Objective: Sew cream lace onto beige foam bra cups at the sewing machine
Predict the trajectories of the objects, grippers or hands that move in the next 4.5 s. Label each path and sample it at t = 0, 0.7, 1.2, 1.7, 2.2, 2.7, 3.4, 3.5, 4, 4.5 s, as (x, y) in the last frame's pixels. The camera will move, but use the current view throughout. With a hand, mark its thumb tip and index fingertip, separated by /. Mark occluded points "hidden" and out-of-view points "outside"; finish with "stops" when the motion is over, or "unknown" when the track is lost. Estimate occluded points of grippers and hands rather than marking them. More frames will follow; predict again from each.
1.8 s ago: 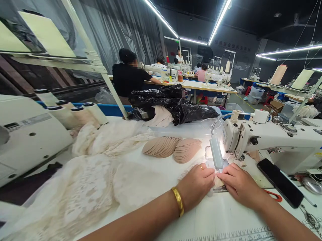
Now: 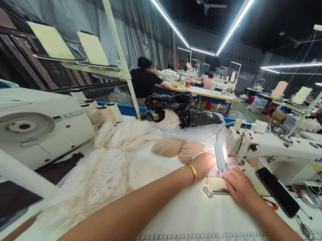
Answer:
beige foam bra cup with cream lace: (213, 169) (202, 203) (206, 226) (206, 212) (214, 221) (200, 221) (209, 213) (209, 212) (222, 203) (222, 193)
left hand: (212, 165)/(214, 167) (192, 231)/outside (201, 214)/(206, 199) (195, 195)/(194, 195) (214, 210)/(209, 204) (204, 199)/(207, 193) (206, 193)/(210, 193) (208, 190)/(209, 192) (207, 239)/outside (206, 201)/(213, 209)
right hand: (228, 180)/(222, 182) (213, 204)/(216, 186) (225, 200)/(220, 182) (224, 210)/(221, 193) (223, 199)/(228, 188) (232, 205)/(227, 186) (216, 212)/(226, 183) (215, 215)/(226, 183) (224, 191)/(218, 197) (231, 185)/(222, 190)

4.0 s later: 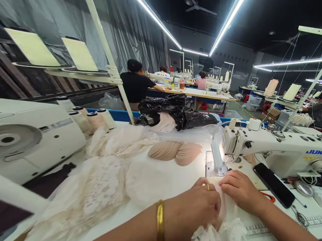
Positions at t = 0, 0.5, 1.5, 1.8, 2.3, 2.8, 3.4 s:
beige foam bra cup with cream lace: (221, 201) (222, 191) (222, 188) (222, 186) (221, 181) (220, 177) (219, 173)
left hand: (208, 236)/(214, 239) (206, 200)/(214, 207) stops
right hand: (224, 189)/(218, 195) (230, 182)/(221, 188) (231, 178)/(223, 181) (232, 178)/(224, 183) (232, 178)/(223, 179) (236, 177)/(227, 178) (236, 171)/(230, 170)

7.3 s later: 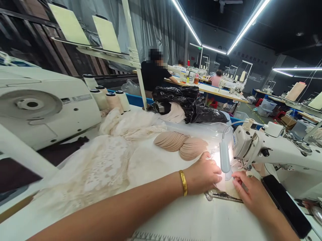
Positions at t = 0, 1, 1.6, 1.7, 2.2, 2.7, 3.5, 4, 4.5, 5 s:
beige foam bra cup with cream lace: (221, 167) (218, 157) (217, 153) stops
sheer cream lace piece: (148, 164) (148, 164) (155, 198) (167, 216) (171, 230) outside (180, 225) outside (199, 199) (206, 170)
beige foam bra cup: hidden hidden hidden hidden hidden hidden (181, 166) (179, 211) (182, 231) (208, 166)
left hand: (215, 181)/(213, 183) (216, 173)/(216, 177) (177, 237)/(183, 210) (170, 213)/(176, 191) (183, 192)/(167, 197) (185, 191)/(175, 191) (179, 151)/(180, 152) (199, 221)/(212, 195) (203, 209)/(210, 188) (199, 171)/(185, 179)
right hand: (236, 181)/(231, 179) (231, 181)/(226, 180) (229, 189)/(225, 190) (222, 199)/(217, 201) (193, 197)/(197, 182) (204, 188)/(205, 199) (215, 178)/(208, 184) (205, 206)/(200, 193) (214, 201)/(204, 193) (229, 183)/(212, 182)

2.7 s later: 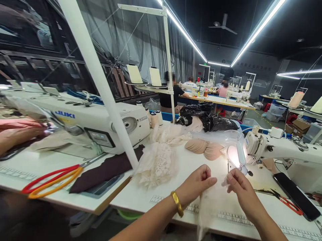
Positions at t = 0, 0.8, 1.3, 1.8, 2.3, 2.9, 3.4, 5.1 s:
sheer cream lace piece: (211, 201) (215, 196) (211, 203) (228, 172) (229, 158) (233, 173) (234, 173) (237, 166)
beige foam bra cup: hidden (209, 160) (213, 187) (220, 190) (229, 156) (233, 171) (234, 172) (234, 165)
left hand: (215, 175)/(207, 176) (207, 150)/(207, 151) (227, 192)/(233, 178) (230, 180)/(233, 169) (224, 161)/(216, 165) (230, 178)/(226, 182) (230, 177)/(229, 182) (236, 170)/(235, 171)
right hand: (227, 174)/(228, 182) (234, 168)/(228, 175) (229, 185)/(224, 178) (236, 177)/(229, 172) (244, 165)/(233, 165) (243, 177)/(234, 180) (245, 181)/(236, 182) (248, 178)/(241, 177)

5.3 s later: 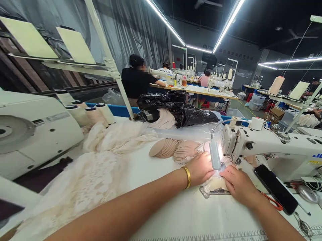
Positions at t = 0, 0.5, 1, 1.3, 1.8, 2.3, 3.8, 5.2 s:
sheer cream lace piece: (214, 170) (182, 187) (187, 223) (189, 212) (191, 208) (196, 192) (217, 204) (222, 186)
beige foam bra cup: (212, 166) (203, 185) (208, 233) (208, 230) (210, 228) (213, 214) (216, 182) (218, 173)
left hand: (214, 171)/(213, 173) outside/(217, 229) (191, 205)/(205, 204) (197, 203)/(208, 202) (204, 209)/(212, 200) (213, 218)/(223, 214) (208, 196)/(207, 202) unknown
right hand: (229, 178)/(221, 179) (209, 191)/(212, 174) (217, 230)/(224, 195) (217, 230)/(225, 196) (221, 224)/(228, 193) (223, 232)/(228, 188) (229, 177)/(218, 178) (234, 178)/(227, 178)

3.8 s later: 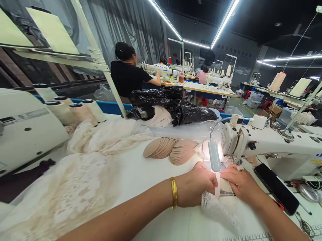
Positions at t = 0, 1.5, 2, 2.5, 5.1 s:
sheer cream lace piece: (216, 206) (221, 186) (223, 185) (220, 178) (223, 175)
beige foam bra cup: (215, 183) (217, 173) (218, 173) (216, 174) (218, 172)
right hand: (229, 177)/(218, 178) (234, 178)/(227, 179) (235, 173)/(228, 172) (224, 188)/(216, 176) (233, 170)/(228, 168)

